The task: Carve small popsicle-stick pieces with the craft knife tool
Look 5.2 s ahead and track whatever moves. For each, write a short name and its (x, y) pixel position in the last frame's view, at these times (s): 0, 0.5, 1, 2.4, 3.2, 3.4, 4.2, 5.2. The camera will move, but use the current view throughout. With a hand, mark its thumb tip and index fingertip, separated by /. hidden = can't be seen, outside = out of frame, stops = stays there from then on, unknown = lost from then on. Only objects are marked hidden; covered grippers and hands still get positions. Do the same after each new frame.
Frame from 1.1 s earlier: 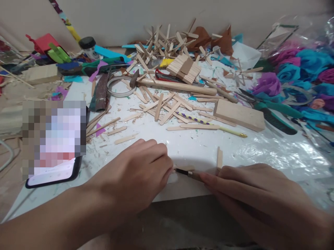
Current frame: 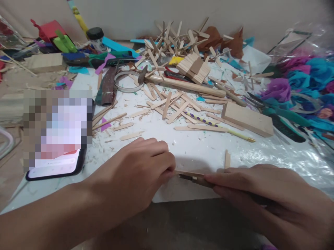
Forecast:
notched popsicle stick: (181, 173) (179, 171) (179, 173) (179, 176) (178, 174) (177, 174) (175, 174) (174, 173)
left hand: (171, 165)/(167, 179) (168, 165)/(167, 178) (167, 164)/(166, 178) (163, 169)/(170, 184) (155, 176)/(168, 187) unknown
right hand: (221, 184)/(204, 182) (229, 183)/(208, 186) (210, 207)/(198, 183) (229, 200)/(198, 188) (226, 184)/(204, 180) unknown

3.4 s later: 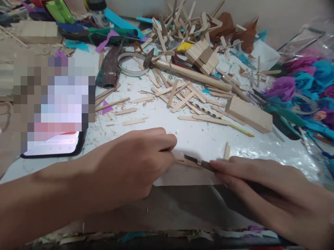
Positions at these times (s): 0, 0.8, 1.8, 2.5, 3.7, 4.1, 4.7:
notched popsicle stick: (179, 161) (177, 161) (176, 160) (176, 159) (183, 156) stops

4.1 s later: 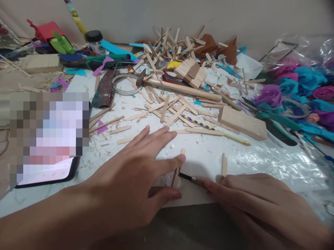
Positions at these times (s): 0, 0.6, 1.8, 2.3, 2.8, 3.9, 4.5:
craft knife with olive handle: (209, 185) (209, 185) (209, 183) (209, 184) (209, 184) (229, 165) (223, 150)
notched popsicle stick: (178, 172) (179, 171) (178, 171) (179, 173) (178, 176) (180, 163) (197, 161)
left hand: (177, 188)/(186, 159) (177, 189)/(186, 159) (178, 191)/(186, 158) (177, 191)/(186, 159) (168, 164)/(179, 168) (172, 181)/(168, 187) (216, 193)/(184, 178)
right hand: (229, 192)/(205, 187) (228, 193)/(205, 187) (215, 201)/(198, 183) unknown

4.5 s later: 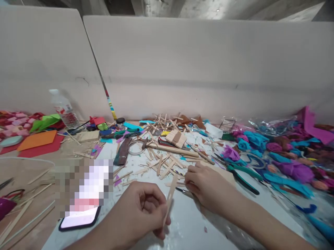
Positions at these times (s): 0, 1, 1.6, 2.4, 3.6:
craft knife with olive handle: (198, 197) (199, 190) stops
notched popsicle stick: (170, 199) hidden (164, 189) (161, 184) (164, 190)

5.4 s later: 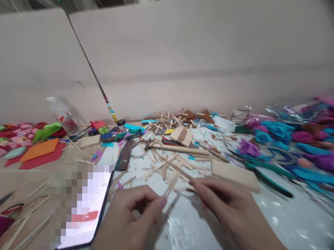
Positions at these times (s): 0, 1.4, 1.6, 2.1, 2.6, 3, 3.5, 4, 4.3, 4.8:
craft knife with olive handle: hidden (210, 201) (207, 199) (207, 183) (207, 203) (232, 212) (222, 212) (223, 207) (222, 216) (219, 212)
notched popsicle stick: (169, 189) (145, 189) stops
plain popsicle stick: (182, 173) (184, 226) (185, 226) (186, 226) (185, 228) (185, 223) (180, 219) (183, 219) (181, 221) (181, 220)
left hand: (162, 197)/(154, 223) (169, 230)/(163, 245) (170, 237)/outside (169, 233)/outside (171, 232)/(170, 246) (171, 230)/(170, 242) (167, 224)/(170, 238) (165, 224)/(169, 236) (166, 224)/(170, 237) (164, 223)/(167, 239)
right hand: (193, 180)/(192, 197) (207, 205)/(216, 211) (213, 206)/(214, 214) (208, 187)/(207, 189) (197, 190)/(194, 187) (193, 189)/(198, 205) (183, 198)/(193, 203) (187, 197)/(202, 209) (185, 199)/(205, 218) (186, 198)/(203, 217)

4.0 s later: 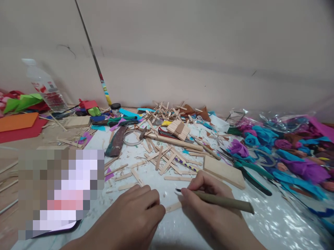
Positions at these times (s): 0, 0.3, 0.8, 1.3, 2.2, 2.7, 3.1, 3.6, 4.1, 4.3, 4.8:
craft knife with olive handle: (217, 200) (214, 208) (211, 204) (211, 202) (218, 202) (178, 103) (189, 117) (223, 162) (209, 212) (211, 221) (214, 220)
plain popsicle stick: (173, 207) (171, 209) (171, 208) (170, 209) (173, 209) (176, 209) (177, 208) (166, 213) hidden hidden hidden
interlocked popsicle-stick cross: hidden hidden hidden hidden hidden (175, 107) (168, 105) (179, 170) (170, 202) stops
left hand: (155, 211)/(158, 222) (156, 211)/(159, 223) (154, 210)/(156, 225) (156, 208)/(157, 220) (158, 213)/(157, 223) (162, 214)/(157, 218) (165, 209)/(157, 211) (163, 192)/(163, 203) (174, 209)/(184, 207) (175, 210)/(186, 217) (174, 208)/(188, 220)
right hand: (181, 188)/(193, 200) (178, 190)/(195, 208) (179, 188)/(193, 206) (178, 187)/(192, 206) (186, 178)/(190, 199) (171, 107)/(173, 102) (166, 104)/(169, 100) (186, 158)/(190, 166) (174, 203)/(175, 217) (177, 204)/(175, 219) (178, 204)/(179, 224)

